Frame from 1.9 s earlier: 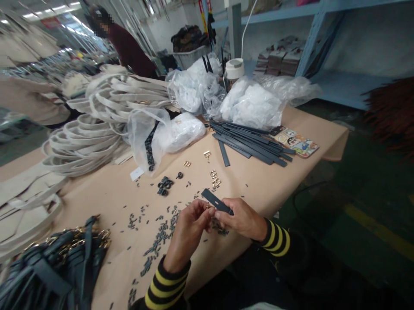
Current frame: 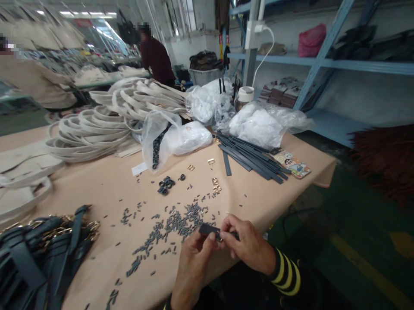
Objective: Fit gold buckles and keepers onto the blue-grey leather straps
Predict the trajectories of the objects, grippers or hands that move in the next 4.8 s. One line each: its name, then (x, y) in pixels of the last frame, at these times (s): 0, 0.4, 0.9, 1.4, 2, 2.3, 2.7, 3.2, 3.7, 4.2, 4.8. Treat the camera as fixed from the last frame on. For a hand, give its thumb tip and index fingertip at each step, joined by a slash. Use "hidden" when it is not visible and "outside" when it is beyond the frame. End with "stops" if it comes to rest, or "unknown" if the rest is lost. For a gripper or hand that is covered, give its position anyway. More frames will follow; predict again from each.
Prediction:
blue-grey leather strap: (213, 232) (211, 235) (211, 243) (214, 252) (217, 255) (209, 237) (196, 211) (195, 205) (197, 205) (205, 223) (212, 247)
gold buckle: (219, 238) (222, 234) (221, 245) (218, 251) (202, 251) (194, 236) (181, 212) (178, 210) (174, 214) (181, 241) (196, 264)
dark leather keeper loop: (182, 177) (182, 177) (182, 177) (182, 177) (182, 177) (182, 177) (182, 177) (179, 179) (197, 209) (203, 232) (210, 254)
right hand: (223, 233)/(223, 235) (223, 243)/(221, 231) (221, 252)/(222, 251) (219, 252)/(221, 254) (216, 247)/(220, 261) (208, 242)/(214, 247) (194, 214)/(198, 216) (179, 182)/(179, 181) (193, 212)/(202, 212) (204, 236)/(209, 235) (207, 267)/(213, 255)

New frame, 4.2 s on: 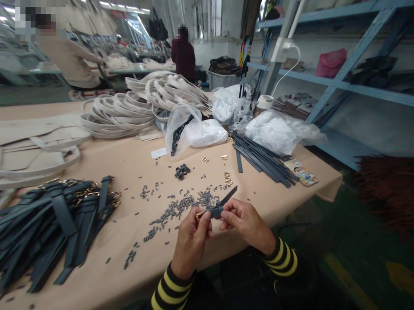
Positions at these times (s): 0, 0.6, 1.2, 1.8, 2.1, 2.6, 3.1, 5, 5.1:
blue-grey leather strap: (222, 204) (227, 224) (228, 222) (231, 233) (231, 243) (230, 245) (227, 240) hidden hidden
gold buckle: (200, 215) (212, 236) (208, 238) (204, 241) (205, 242) (212, 246) (214, 239) hidden hidden
dark leather keeper loop: (218, 212) (225, 230) (221, 240) (224, 239) (226, 243) (228, 245) hidden hidden hidden
blue-grey leather strap: hidden hidden hidden hidden hidden hidden hidden (219, 163) (207, 190)
left hand: (210, 213)/(209, 221) (219, 234)/(221, 240) (215, 240)/(221, 243) (216, 239)/(213, 250) (220, 238)/(216, 248) (223, 243)/(218, 253) (222, 240)/(221, 252) unknown
right hand: (220, 214)/(223, 215) (224, 237)/(226, 231) (223, 243)/(222, 241) (236, 236)/(233, 228) (239, 249)/(243, 263) (234, 246)/(245, 260) (226, 246)/(233, 256) (222, 172)/(225, 177) (213, 195)/(217, 199)

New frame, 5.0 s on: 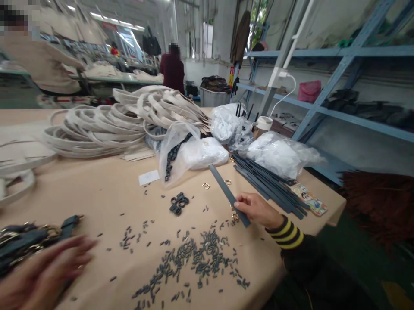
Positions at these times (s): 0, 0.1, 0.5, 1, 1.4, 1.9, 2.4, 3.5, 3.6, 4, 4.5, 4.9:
blue-grey leather strap: (229, 195) (221, 236) outside outside outside outside (240, 290) (251, 246) (253, 246) (251, 271) (256, 299) (258, 307)
dark leather keeper loop: hidden hidden hidden hidden hidden hidden hidden (193, 196) (203, 200) (231, 255) (239, 290) (245, 303)
right hand: (234, 207)/(237, 212) (230, 246)/(234, 249) outside outside outside outside (234, 287)/(228, 289) (242, 234)/(237, 244) (243, 234)/(239, 243) (249, 266)/(246, 278) (262, 306)/outside (263, 309)/outside

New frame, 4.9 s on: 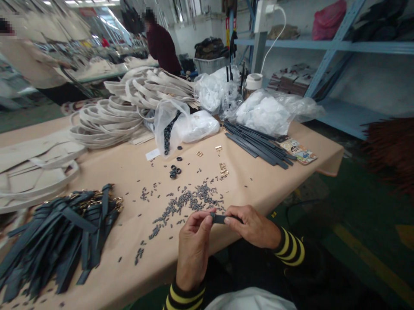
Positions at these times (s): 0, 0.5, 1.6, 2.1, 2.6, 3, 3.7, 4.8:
blue-grey leather strap: (223, 220) (220, 218) (227, 187) (228, 195) (230, 205) (231, 215) (223, 219) (218, 222)
gold buckle: (199, 154) (199, 154) (200, 154) (207, 167) (220, 202) (217, 206) (227, 223) (223, 225)
left hand: (210, 216)/(209, 217) (213, 215)/(213, 212) (198, 154)/(200, 155) (206, 169)/(206, 170) (217, 204)/(220, 206) (215, 208)/(217, 211) (225, 219)/(224, 223) (224, 224)/(223, 227)
right hand: (226, 221)/(228, 228) (223, 220)/(226, 228) (227, 186)/(227, 197) unknown

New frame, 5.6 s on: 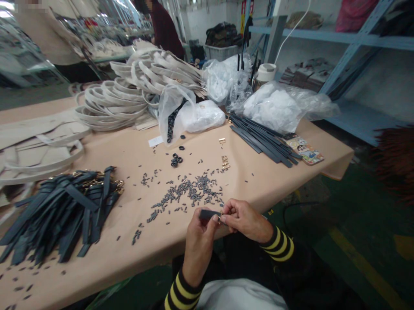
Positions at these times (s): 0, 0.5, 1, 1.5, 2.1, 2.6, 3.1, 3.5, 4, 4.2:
blue-grey leather strap: (212, 215) (217, 229) (218, 227) (197, 192) (190, 176) (190, 180) (210, 186) (216, 199) (222, 214) (223, 217)
gold buckle: (220, 218) (219, 220) (208, 218) (187, 191) (171, 179) (176, 183) (193, 201) (198, 213) (198, 214) (201, 216)
dark leather keeper loop: hidden hidden hidden hidden (178, 166) (193, 178) (201, 197) (206, 208) (217, 214) (218, 215)
left hand: (218, 216)/(215, 216) (211, 221)/(216, 226) (212, 222)/(208, 226) (192, 188)/(191, 194) (178, 176)/(179, 185) (184, 181)/(185, 189) (197, 199)/(203, 208) (210, 212)/(208, 214) (212, 213)/(209, 220) (213, 214)/(212, 220)
right hand: (221, 220)/(225, 217) (221, 223)/(224, 220) (215, 221)/(215, 219) (201, 194)/(203, 196) (179, 161)/(177, 163) (191, 180)/(194, 179) (200, 202)/(201, 200) (208, 213)/(204, 208) (227, 217)/(233, 222) (229, 220)/(233, 231)

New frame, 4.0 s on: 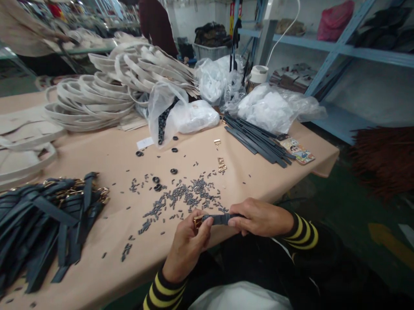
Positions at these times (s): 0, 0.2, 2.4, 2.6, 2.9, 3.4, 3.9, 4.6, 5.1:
blue-grey leather strap: hidden hidden hidden hidden (242, 139) (210, 195) (213, 224) (202, 224) (197, 210)
right hand: (229, 222)/(235, 227) (232, 225)/(236, 236) (168, 209)/(172, 213) (218, 150)/(218, 151) (245, 141)/(245, 140) (205, 188)/(210, 190) (203, 221)/(205, 219) (203, 229)/(204, 229) (203, 213)/(201, 217)

